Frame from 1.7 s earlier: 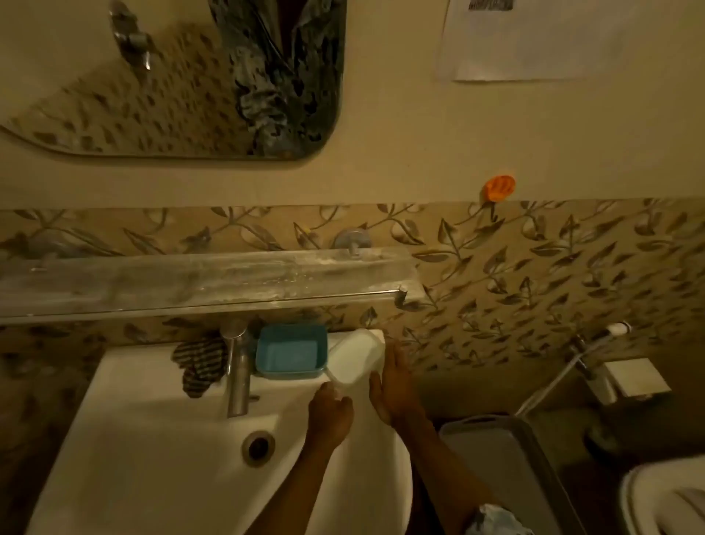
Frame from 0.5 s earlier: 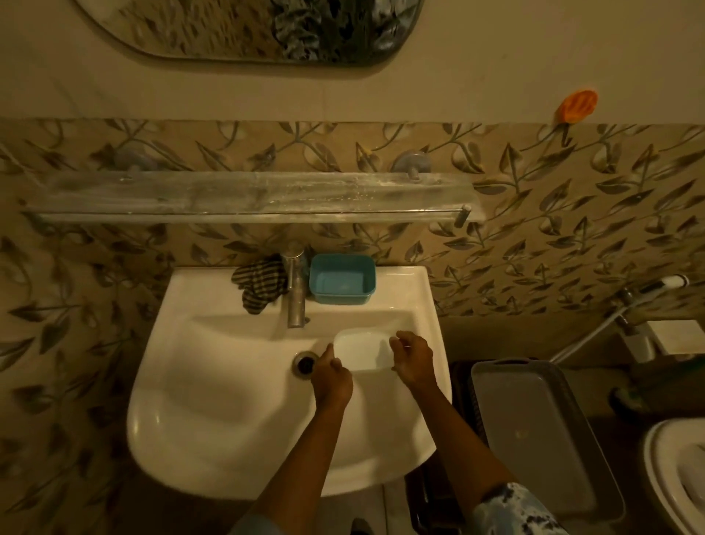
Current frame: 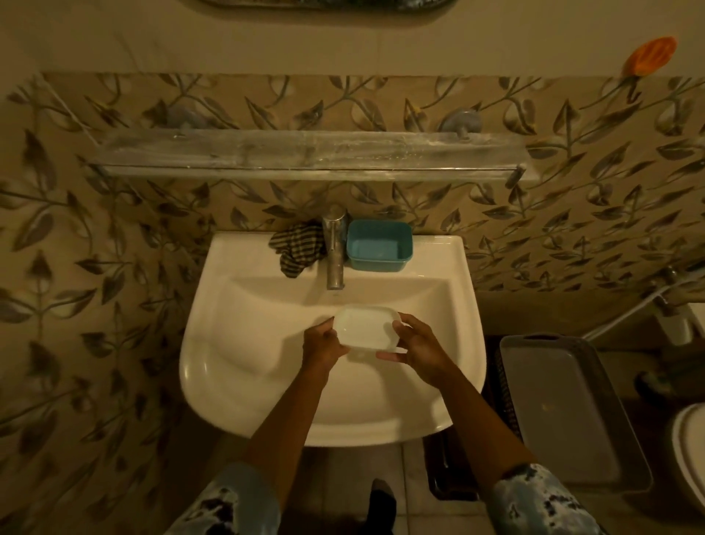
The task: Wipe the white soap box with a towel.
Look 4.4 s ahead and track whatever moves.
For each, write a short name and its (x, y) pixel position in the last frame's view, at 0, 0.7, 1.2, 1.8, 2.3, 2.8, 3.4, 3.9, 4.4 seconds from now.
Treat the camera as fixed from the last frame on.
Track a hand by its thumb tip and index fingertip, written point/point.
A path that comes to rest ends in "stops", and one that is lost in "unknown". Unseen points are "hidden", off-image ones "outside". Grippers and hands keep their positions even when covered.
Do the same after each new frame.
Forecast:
white soap box: (366, 329) (388, 323) (390, 304) (388, 273) (379, 274) (361, 308) (373, 343) (389, 333) (385, 315)
checkered towel: (297, 246) (297, 246) (297, 246) (297, 246) (297, 246) (297, 246) (297, 246) (309, 243) (291, 281)
left hand: (345, 337)/(349, 321) (320, 360)/(327, 355) (320, 362)/(325, 359) (328, 350)/(334, 350) (349, 261)/(354, 264) (349, 297)/(341, 286) (306, 305)/(313, 300) (313, 263)/(302, 230) (285, 265)/(272, 251)
right hand: (391, 323)/(386, 317) (408, 322)/(409, 304) (412, 303)/(410, 282) (410, 286)/(403, 263) (408, 286)/(396, 265) (380, 340)/(375, 311) (393, 336)/(389, 322) (416, 322)/(398, 320) (407, 327)/(391, 298)

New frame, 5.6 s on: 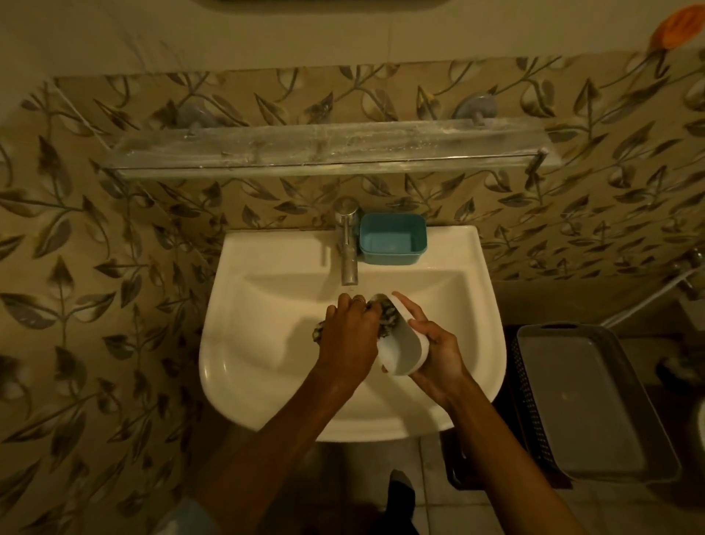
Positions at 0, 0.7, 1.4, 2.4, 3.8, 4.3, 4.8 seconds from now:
white soap box: (403, 338) (411, 367) (405, 345) (417, 340) (408, 344) (406, 344) (415, 372)
checkered towel: (379, 317) (390, 344) (395, 401) (399, 348) (389, 305) (373, 342) (373, 393)
left hand: (370, 325)/(374, 302) (381, 371)/(386, 335) (405, 364)/(408, 374) (393, 305)/(385, 316) (394, 275)/(387, 267) (372, 310)/(371, 306) (380, 346)/(392, 352)
right hand: (408, 321)/(393, 297) (418, 355)/(395, 329) (408, 353)/(401, 315) (415, 317)/(399, 308) (411, 311)/(400, 300) (398, 314)/(392, 294) (389, 343)/(393, 343)

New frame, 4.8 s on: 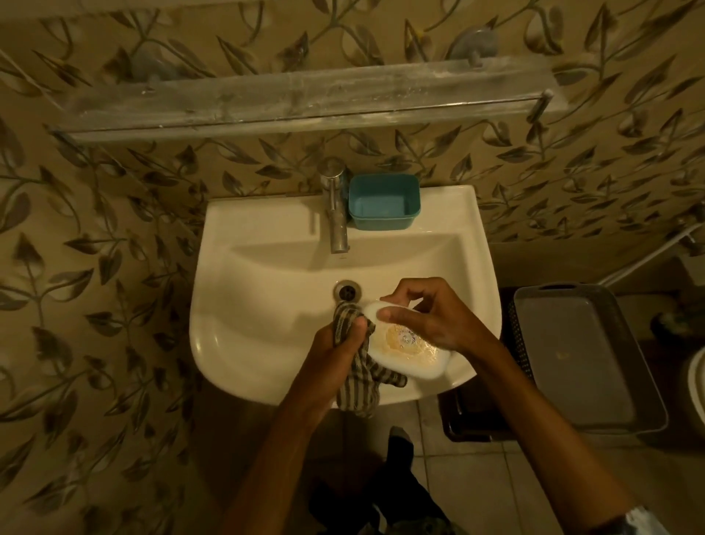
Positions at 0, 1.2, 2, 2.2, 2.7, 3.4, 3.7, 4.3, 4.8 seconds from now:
white soap box: (405, 341) (383, 293) (407, 338) (389, 318) (406, 345) (401, 315) (399, 302) (396, 324) (414, 327)
checkered towel: (361, 364) (410, 391) (361, 346) (382, 371) (370, 320) (391, 298) (373, 276) (376, 281) (283, 255)
left hand: (368, 316)/(382, 322) (388, 334)/(400, 341) (362, 299)/(378, 313) (357, 305)/(380, 305) (379, 277)/(388, 306) (430, 328)/(416, 288) (389, 279)/(374, 256) (380, 278)/(378, 264) (270, 234)/(278, 231)
right hand: (378, 313)/(383, 312) (384, 253)/(374, 251) (397, 268)/(395, 242) (389, 256)/(380, 265) (387, 294)/(377, 265) (405, 275)/(367, 291) (429, 265)/(382, 268) (429, 290)/(384, 288) (438, 303)/(397, 288)

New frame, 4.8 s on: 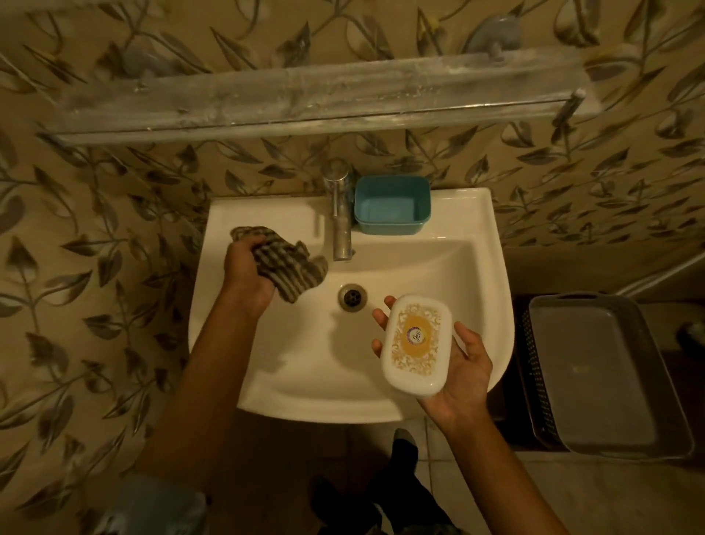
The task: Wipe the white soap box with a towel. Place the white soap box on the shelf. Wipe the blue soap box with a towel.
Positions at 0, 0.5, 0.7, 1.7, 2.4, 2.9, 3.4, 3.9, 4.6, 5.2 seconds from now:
white soap box: (418, 344) (418, 344) (414, 330) (232, 47) (244, 88) stops
blue soap box: (392, 204) (392, 204) (392, 204) (392, 204) (392, 204) (392, 204) (392, 204) (397, 236) (407, 266) (410, 266)
checkered towel: (282, 263) (304, 213) (298, 215) (298, 215) (298, 215) (298, 215) (298, 215) (307, 217) (317, 229) (406, 273)
left hand: (269, 240)/(277, 237) (293, 203)/(281, 209) (287, 225)/(279, 221) (192, 77)/(146, 16) (215, 114)/(188, 74) (217, 101)/(185, 77) (145, 195)/(143, 173) (307, 242)/(287, 190) (328, 240)/(319, 204) (408, 298)/(414, 258)
right hand: (444, 321)/(401, 302) (447, 325)/(408, 298) (442, 309)/(398, 291) (260, 74)/(284, 16) (282, 111)/(310, 73) (275, 107)/(305, 75) (392, 219)/(403, 201) (410, 237)/(411, 248) (420, 270)/(408, 252) (415, 287)/(395, 281)

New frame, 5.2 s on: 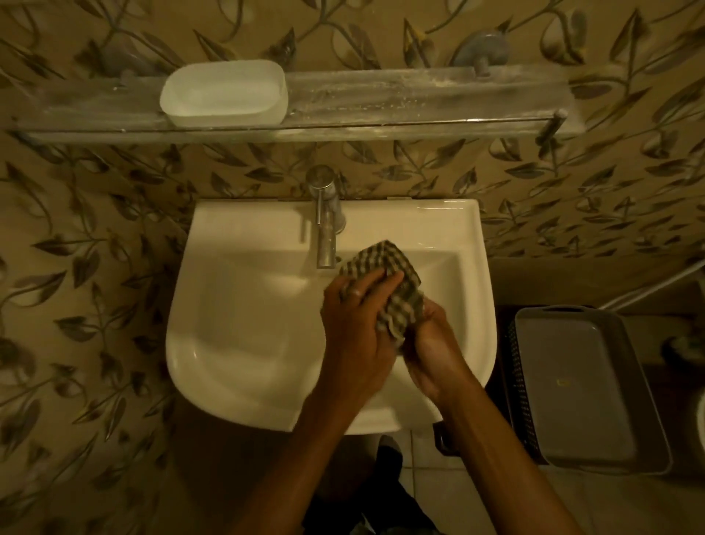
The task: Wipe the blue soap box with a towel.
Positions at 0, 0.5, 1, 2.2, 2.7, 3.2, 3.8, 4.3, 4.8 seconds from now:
blue soap box: (397, 276) (402, 282) (395, 310) (436, 373) (434, 336) (424, 323) (411, 302) (432, 307) (439, 320)
checkered towel: (388, 285) (405, 329) (402, 366) (400, 347) (400, 322) (369, 296) (333, 271) (402, 312) (402, 327)
left hand: (388, 311)/(395, 270) (433, 384)/(411, 315) (379, 377)/(400, 353) (385, 327)/(396, 292) (402, 314)/(425, 304) (359, 277)/(377, 271) (325, 253)/(329, 229) (414, 321)/(431, 270) (459, 369)/(446, 286)
right hand: (396, 299)/(375, 293) (421, 316)/(392, 315) (409, 334)/(390, 320) (453, 310)/(434, 342) (440, 290)/(430, 289) (455, 270)/(429, 280) (466, 232)/(446, 269) (447, 271)/(433, 299) (437, 302)/(420, 303)

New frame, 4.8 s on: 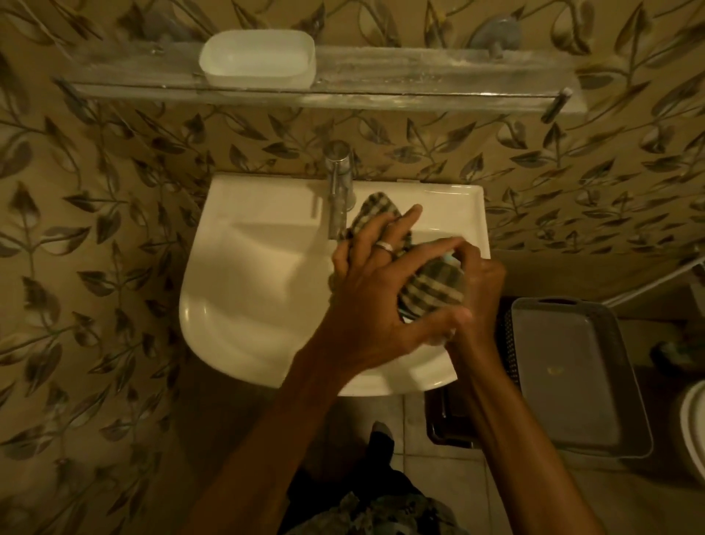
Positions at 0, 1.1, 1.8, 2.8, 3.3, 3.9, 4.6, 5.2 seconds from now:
blue soap box: (447, 263) (422, 282) hidden hidden (412, 308) (422, 291) (442, 330) (415, 316)
checkered towel: (413, 270) (326, 246) (401, 266) (407, 281) (332, 294) (344, 240) (437, 273) (412, 256)
left hand: (462, 308)/(454, 241) (334, 237)/(341, 205) (458, 304)/(448, 249) (449, 305)/(465, 261) (321, 283)/(319, 273) (346, 236)/(320, 201) (441, 307)/(436, 248) (395, 277)/(401, 238)
right hand: (443, 263)/(428, 262) (458, 220)/(431, 251) (434, 302)/(435, 300) (414, 320)/(404, 314) (466, 250)/(411, 274) (462, 264)/(425, 255) (456, 273)/(433, 265) (453, 282)/(432, 276)

